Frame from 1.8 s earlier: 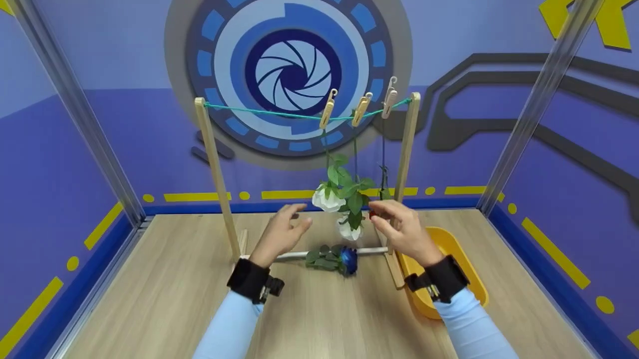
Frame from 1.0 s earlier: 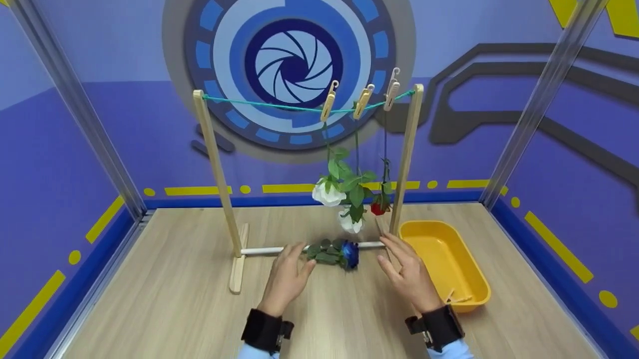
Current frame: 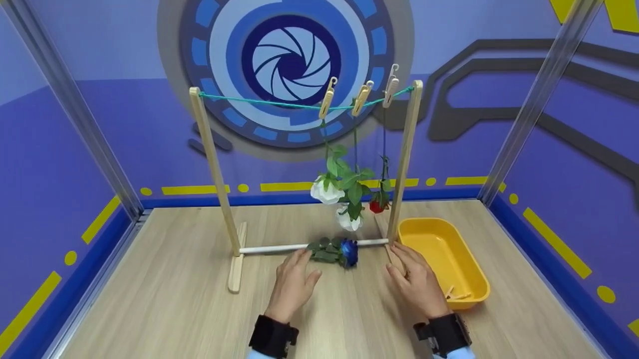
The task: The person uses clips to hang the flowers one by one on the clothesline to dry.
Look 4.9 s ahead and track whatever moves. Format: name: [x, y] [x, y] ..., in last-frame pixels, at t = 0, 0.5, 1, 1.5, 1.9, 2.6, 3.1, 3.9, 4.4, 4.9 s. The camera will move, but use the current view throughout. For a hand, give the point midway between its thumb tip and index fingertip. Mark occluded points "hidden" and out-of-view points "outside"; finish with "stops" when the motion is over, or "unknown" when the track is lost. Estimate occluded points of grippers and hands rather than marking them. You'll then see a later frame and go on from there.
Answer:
beige hooked clothespin: [457, 295] hidden hidden hidden hidden hidden [435, 260] [385, 268] [377, 266] [377, 267]
left hand: [319, 263] [332, 269] [351, 278] [379, 285] [388, 291] [386, 293] [382, 289] [384, 277] stops
right hand: [392, 258] [409, 259] [440, 264] [447, 275] [445, 281] [439, 281] [437, 254] [388, 260] stops

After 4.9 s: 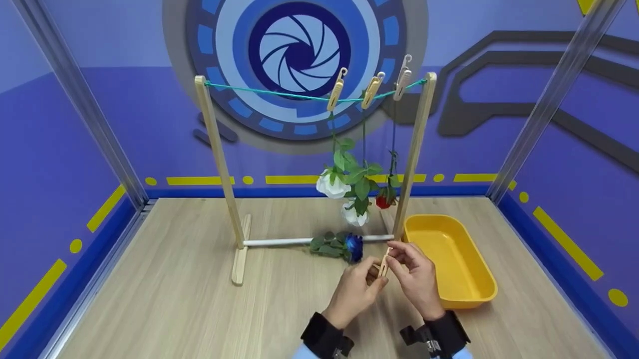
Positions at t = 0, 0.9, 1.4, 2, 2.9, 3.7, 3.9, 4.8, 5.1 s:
blue artificial rose: [330, 246] [330, 246] [330, 246] [330, 246] [330, 246] [328, 264] [328, 271] [347, 289] [348, 287]
left hand: [389, 276] [384, 272] [386, 275] [368, 269] [313, 251] [315, 263] [313, 271] [330, 289] [325, 290]
right hand: [390, 253] [391, 255] [384, 264] stops

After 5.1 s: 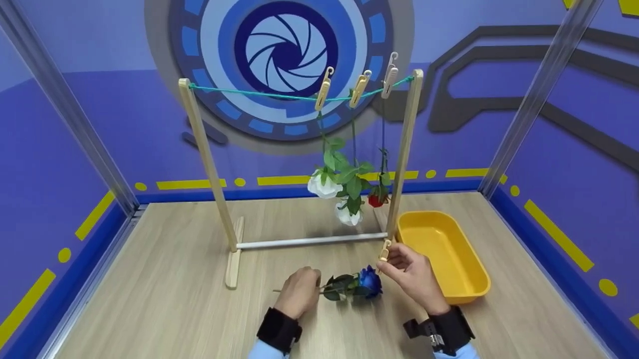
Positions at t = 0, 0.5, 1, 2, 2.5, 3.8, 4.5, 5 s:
blue artificial rose: [342, 287] [341, 288] [340, 290] [339, 282] [337, 278] [326, 276] [313, 272] [295, 248]
beige hooked clothespin: [383, 254] [382, 255] [382, 255] [381, 256] [380, 257] [381, 255] [367, 234] [347, 196]
left hand: [319, 290] [305, 297] [303, 298] [305, 296] [304, 287] [295, 255] [304, 239] [300, 207]
right hand: [382, 261] [381, 262] [382, 262] [381, 262] [379, 263] [378, 263] [367, 241] [349, 203]

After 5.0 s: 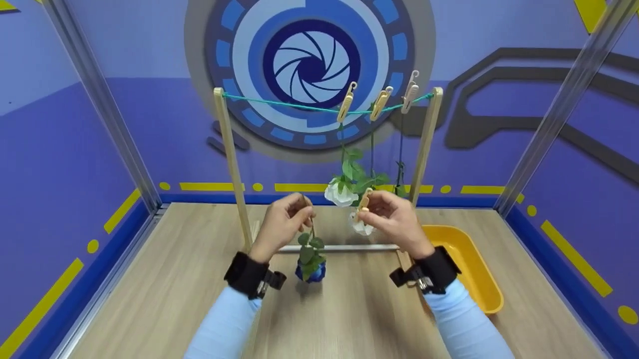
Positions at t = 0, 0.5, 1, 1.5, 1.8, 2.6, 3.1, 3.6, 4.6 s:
blue artificial rose: [312, 251] [306, 227] [306, 208] [309, 192] [308, 184] [312, 179] [306, 177] [308, 177] [313, 179]
beige hooked clothespin: [363, 204] [343, 162] [328, 118] [321, 99] [321, 98] [315, 110] stops
left hand: [317, 213] [318, 183] [316, 161] [315, 147] [315, 142] [318, 134] [317, 132] [318, 134] [302, 161]
right hand: [365, 212] [345, 167] [329, 126] [322, 105] [324, 102] [319, 111] [318, 110] [318, 110] [354, 157]

